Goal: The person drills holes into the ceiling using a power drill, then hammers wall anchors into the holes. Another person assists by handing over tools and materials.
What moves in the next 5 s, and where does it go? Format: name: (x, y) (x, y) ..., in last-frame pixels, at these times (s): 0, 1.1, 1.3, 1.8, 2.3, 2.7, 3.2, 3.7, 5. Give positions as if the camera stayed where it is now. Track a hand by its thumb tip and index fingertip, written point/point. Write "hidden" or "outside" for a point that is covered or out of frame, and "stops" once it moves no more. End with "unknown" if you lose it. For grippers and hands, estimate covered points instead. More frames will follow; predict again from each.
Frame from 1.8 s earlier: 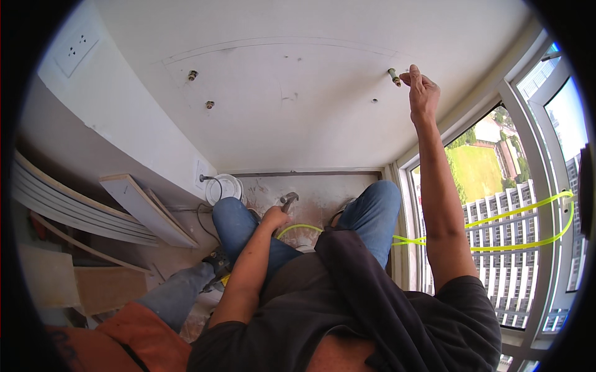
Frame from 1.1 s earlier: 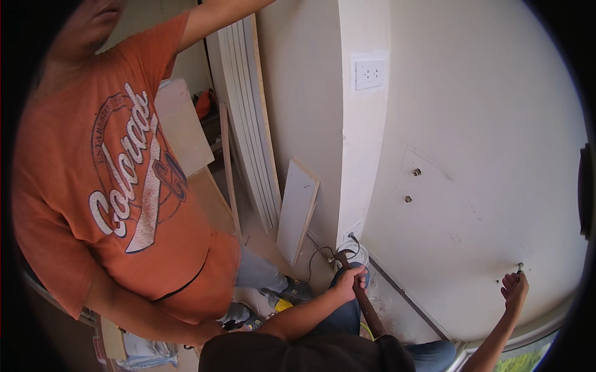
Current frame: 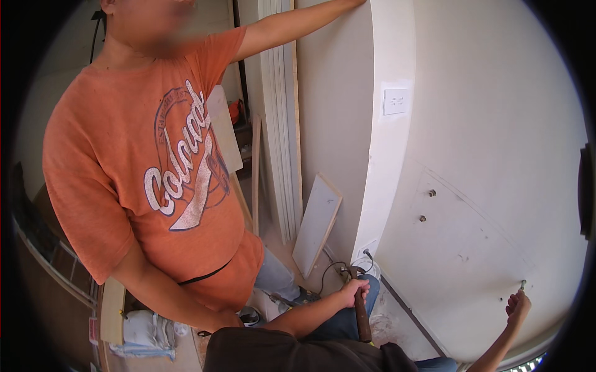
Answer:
small metal anchor nut: (519, 285) (519, 285) (519, 285) (519, 285) (520, 288) (519, 288) (520, 287) (519, 292) (518, 298)
right hand: (521, 288)/(516, 296) (530, 285)/(527, 287) (524, 289)/(516, 293) (523, 291)/(516, 292) (520, 290)/(515, 295) (522, 290)/(513, 291) (518, 286)/(513, 291) (519, 290)/(519, 295) (519, 297)/(516, 296)

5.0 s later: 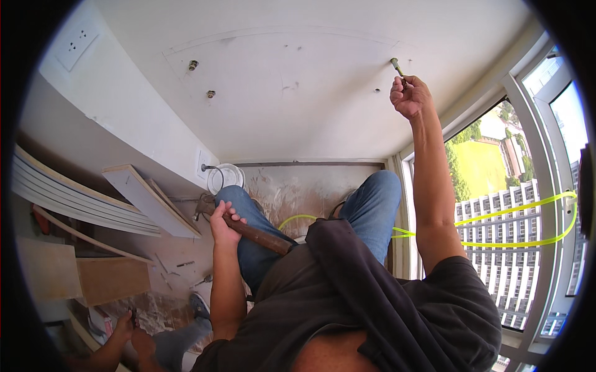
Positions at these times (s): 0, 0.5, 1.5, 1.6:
claw hammer with wooden handle: (239, 227) (208, 207) (240, 196) (239, 195)
small metal anchor nut: (403, 80) (276, 171) hidden hidden
left hand: (220, 200)/(228, 203) (219, 191)/(220, 189) (241, 182)/(239, 185) (240, 183)/(237, 184)
right hand: (402, 77)/(398, 79) (277, 167)/(269, 168) (244, 175)/(241, 176) (243, 175)/(240, 175)

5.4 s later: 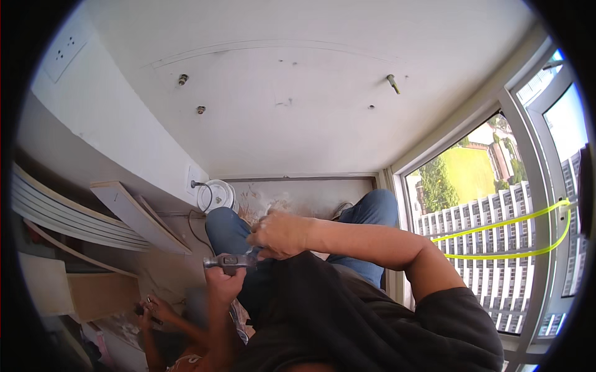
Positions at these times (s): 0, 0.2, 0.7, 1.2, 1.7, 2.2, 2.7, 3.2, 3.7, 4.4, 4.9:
claw hammer with wooden handle: (229, 266) (255, 243) (245, 251) (248, 238) (350, 122) (367, 96) (374, 94) (304, 192) (306, 202) (320, 202) (359, 210)
steel masonry drill bit: hidden (328, 211) (407, 105) (403, 97) (390, 97) (390, 96) (391, 98) (405, 133) (393, 110) (390, 104) (397, 105)
left hand: (241, 260)/(237, 261) (273, 245)/(259, 245) (258, 232)/(247, 225) (269, 239)/(260, 233) (358, 141)/(352, 115) (376, 101)/(375, 78) (375, 106)/(374, 81) (313, 187)/(305, 169) (316, 201)/(311, 185) (322, 216)/(320, 207) (354, 225)/(352, 208)
right hand: (258, 250)/(248, 238) (330, 210)/(325, 212) (404, 104)/(391, 105) (401, 83)/(395, 91) (387, 75)/(380, 82) (385, 78)/(384, 84) (385, 80)/(384, 86) (407, 119)/(398, 120) (392, 101)/(384, 99) (387, 95)/(382, 96) (391, 93)/(389, 96)

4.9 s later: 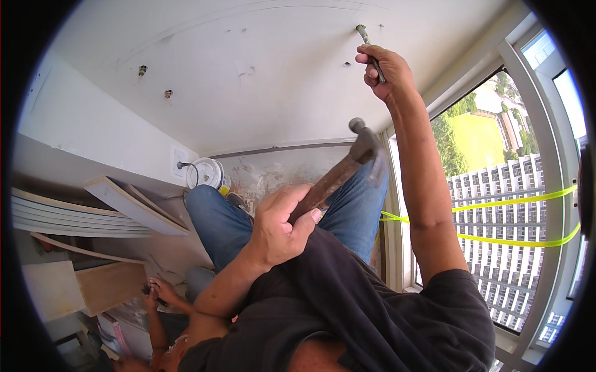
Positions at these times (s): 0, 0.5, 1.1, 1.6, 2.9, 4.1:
claw hammer with wooden handle: (321, 191) (342, 190) (357, 193) (358, 184) (344, 160) (342, 126)
left hand: (317, 210)/(313, 189) (327, 208)/(322, 175) (340, 205)/(342, 166) (342, 196)/(346, 157) (335, 173)/(332, 134) (342, 146)/(335, 117)

